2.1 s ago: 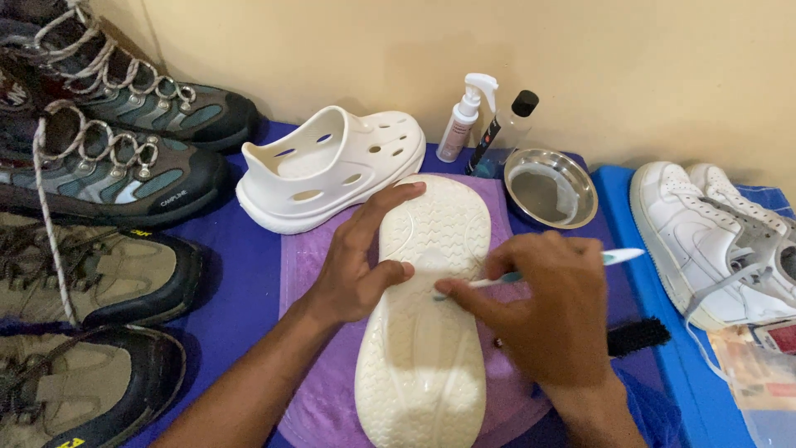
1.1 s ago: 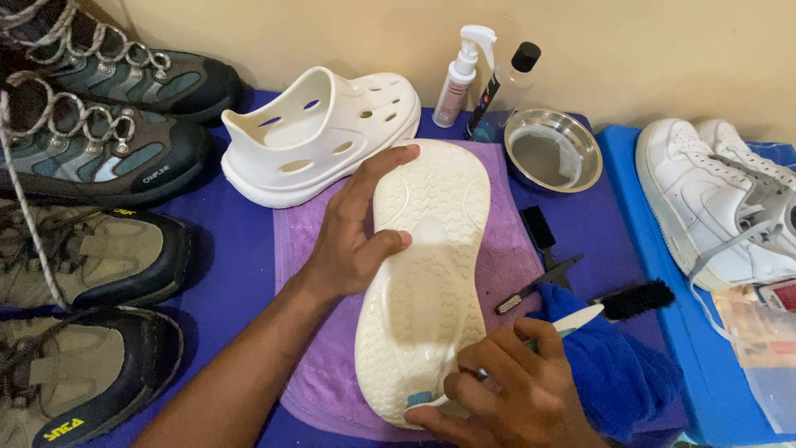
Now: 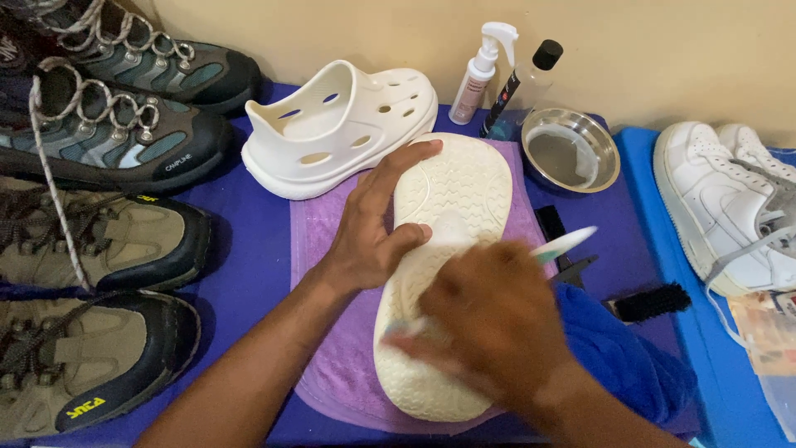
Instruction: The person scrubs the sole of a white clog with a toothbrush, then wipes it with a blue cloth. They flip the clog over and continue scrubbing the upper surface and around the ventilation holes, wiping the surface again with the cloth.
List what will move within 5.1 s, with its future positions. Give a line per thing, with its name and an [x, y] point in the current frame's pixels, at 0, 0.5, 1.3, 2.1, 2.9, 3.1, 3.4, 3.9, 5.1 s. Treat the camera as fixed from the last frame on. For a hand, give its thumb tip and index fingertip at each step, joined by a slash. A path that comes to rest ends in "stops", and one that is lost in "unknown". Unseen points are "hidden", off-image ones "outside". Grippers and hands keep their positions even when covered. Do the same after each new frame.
white and teal toothbrush: [495, 281] [511, 286] [571, 332] [573, 314] [559, 292] [579, 277] [582, 256] [558, 242] [544, 268]
right hand: [380, 345]/[430, 318] [397, 344]/[450, 314] [467, 381]/[534, 358] [471, 362]/[517, 332] [469, 344]/[523, 300] [478, 338]/[535, 295] [464, 303]/[534, 268] [418, 282]/[483, 269] [548, 227]/[540, 227]

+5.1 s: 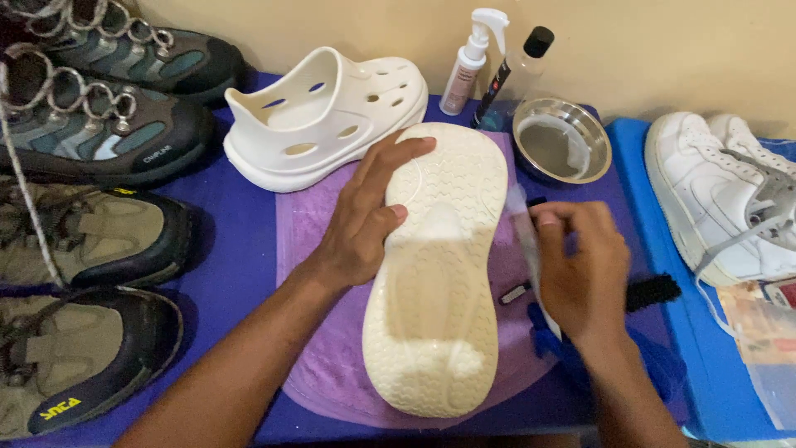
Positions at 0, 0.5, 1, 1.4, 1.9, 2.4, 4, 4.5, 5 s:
white clog: [435, 268] [439, 267] [438, 267] [438, 268] [439, 244] [425, 249] [410, 246] [411, 255] [414, 275]
white and teal toothbrush: [532, 259] [551, 248] stops
blue cloth: [616, 358] [616, 358] [636, 356] [580, 328] [430, 285] [421, 260] [403, 321] [404, 346] [551, 371]
left hand: [399, 215]/[429, 146] [414, 211]/[402, 121] [416, 200]/[416, 127] [414, 185]/[412, 126] [398, 166]/[404, 120] [385, 175]/[401, 123] [386, 163]/[391, 120] [389, 165]/[394, 139] [386, 165]/[395, 138]
right hand: [539, 219]/[531, 219] [554, 330]/[587, 277] [653, 322]/[649, 353] [624, 324]/[617, 306] [356, 360]/[392, 298] [397, 301]/[421, 273] [398, 391]/[407, 384] [397, 402]/[389, 367] [541, 364]/[540, 372]

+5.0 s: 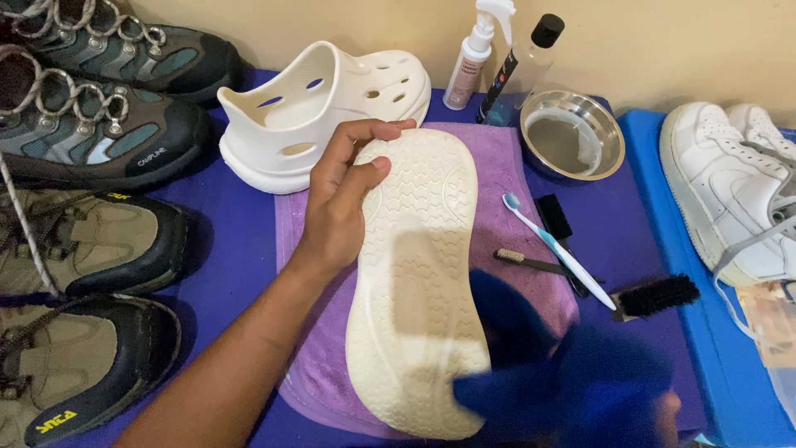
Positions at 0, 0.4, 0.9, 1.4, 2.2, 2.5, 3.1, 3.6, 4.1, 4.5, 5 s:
white clog: [415, 280] [415, 274] [419, 278] [416, 282] [426, 268] [395, 265] [430, 184] [469, 275] [421, 265] stops
white and teal toothbrush: [558, 250] [558, 250] [558, 250] [558, 250] [558, 250] [558, 250] [558, 250] [558, 250] [558, 250] [550, 248] [610, 181]
blue cloth: [560, 373] [433, 373] [503, 366] [620, 366] [537, 362] stops
left hand: [384, 166]/[393, 137] [384, 167]/[394, 139] [383, 165]/[392, 135] [382, 170]/[393, 134] [412, 194]/[423, 127] [384, 194]/[419, 189] [400, 211]/[306, 99] [418, 191]/[460, 227] [409, 207]/[430, 167] [410, 212]/[439, 159] [412, 216]/[441, 186]
right hand: [550, 364]/[549, 373] [440, 413]/[457, 326] [517, 438]/[498, 396] [663, 401]/[662, 361] [441, 413]/[421, 354] [505, 392]/[496, 363] [539, 314]/[563, 271] [571, 234]/[572, 212] [507, 259]/[514, 216] [565, 262]/[563, 254] [624, 197]/[618, 176]

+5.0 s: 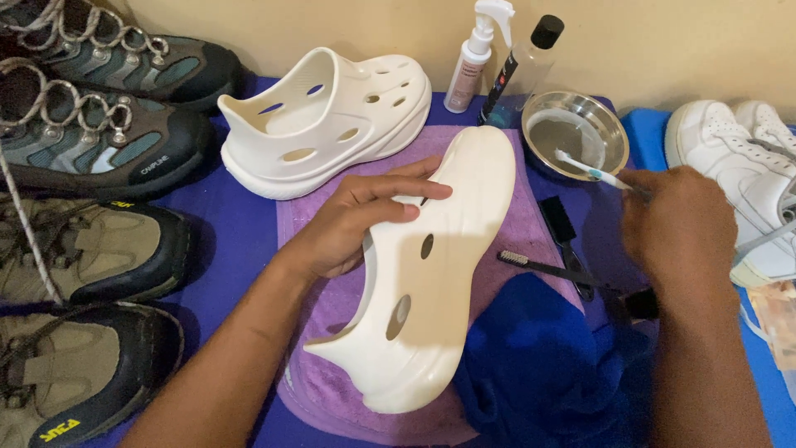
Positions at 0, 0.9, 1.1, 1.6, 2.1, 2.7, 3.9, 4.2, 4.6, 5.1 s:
white clog: [429, 271] [429, 251] [428, 248] [431, 248] [430, 250] [430, 249] [436, 251] [435, 251] [438, 252] [444, 253]
white and teal toothbrush: [616, 182] [599, 199] [613, 200] [531, 302] [522, 283] [520, 311] [541, 377] [521, 363] [553, 299] [514, 317]
left hand: [415, 219]/[444, 189] [415, 215]/[421, 196] [419, 218]/[422, 198] [426, 224]/[426, 198] [428, 224]/[428, 198] [427, 224]/[426, 199] [431, 223]/[431, 203] [430, 223]/[430, 204] [435, 225]/[435, 205] [437, 224]/[440, 210]
right hand: [630, 199]/[624, 177] [601, 223]/[604, 202] [600, 239]/[604, 204] [500, 308]/[528, 300] [477, 318]/[528, 290] [465, 353]/[516, 313] [444, 385]/[538, 370] [442, 380]/[520, 361] [484, 335]/[537, 310] [450, 367]/[511, 319]

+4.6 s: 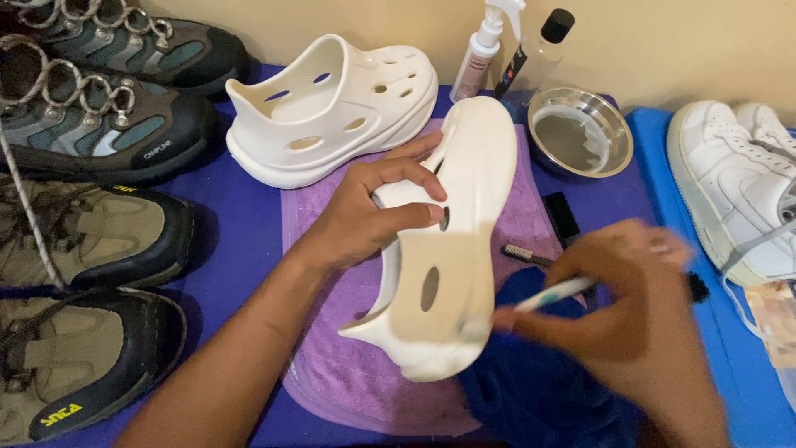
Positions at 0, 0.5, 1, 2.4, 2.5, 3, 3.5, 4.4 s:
white and teal toothbrush: [562, 291] [523, 309] [557, 239] [532, 240] [539, 218] [534, 183] [534, 148] [595, 152]
left hand: [442, 216]/[443, 196] [445, 216]/[448, 202] [443, 212]/[446, 200] [429, 203]/[447, 188] [429, 203]/[447, 188] [432, 204]/[445, 149] [434, 206]/[441, 140] [431, 203]/[441, 141]
right hand: [490, 327]/[543, 303] [456, 358]/[517, 311] [500, 273]/[545, 259] [494, 261]/[527, 240] [493, 253]/[532, 234] [474, 217]/[526, 194] [469, 173]/[538, 155] [531, 174]/[574, 169]

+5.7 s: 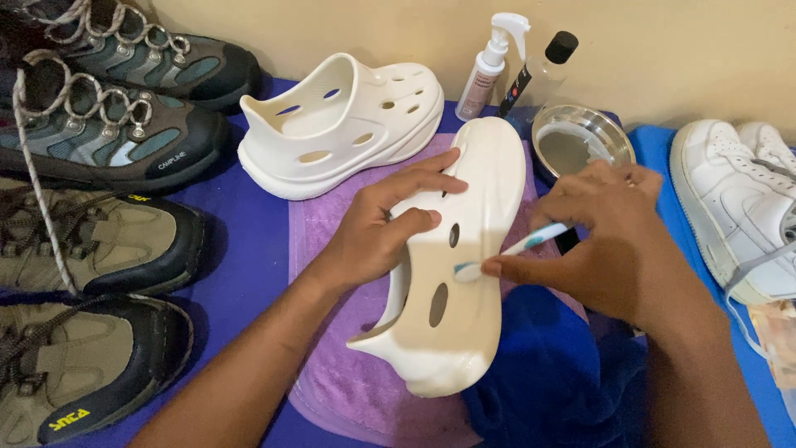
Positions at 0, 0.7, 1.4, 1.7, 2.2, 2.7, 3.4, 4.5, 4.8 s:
white and teal toothbrush: [544, 235] [465, 314] [470, 338] [518, 282] [530, 251] [566, 285] stops
blue cloth: [553, 371] [553, 371] [553, 371] [553, 371] [553, 371] [581, 408] [471, 365] [455, 344] [478, 387]
left hand: [435, 220]/[461, 181] [435, 219]/[467, 195] [438, 219]/[468, 197] [434, 218]/[466, 195] [435, 217]/[463, 193] [434, 218]/[461, 186] [415, 199]/[432, 140] [443, 214]/[460, 194] [430, 208]/[449, 193]
right hand: [485, 273]/[517, 256] [395, 349]/[462, 298] [407, 324]/[477, 302] [469, 259]/[518, 269] [531, 267]/[530, 223] [625, 382]/[601, 367] [415, 239]/[437, 168] [403, 380]/[456, 260] [550, 328]/[513, 329]

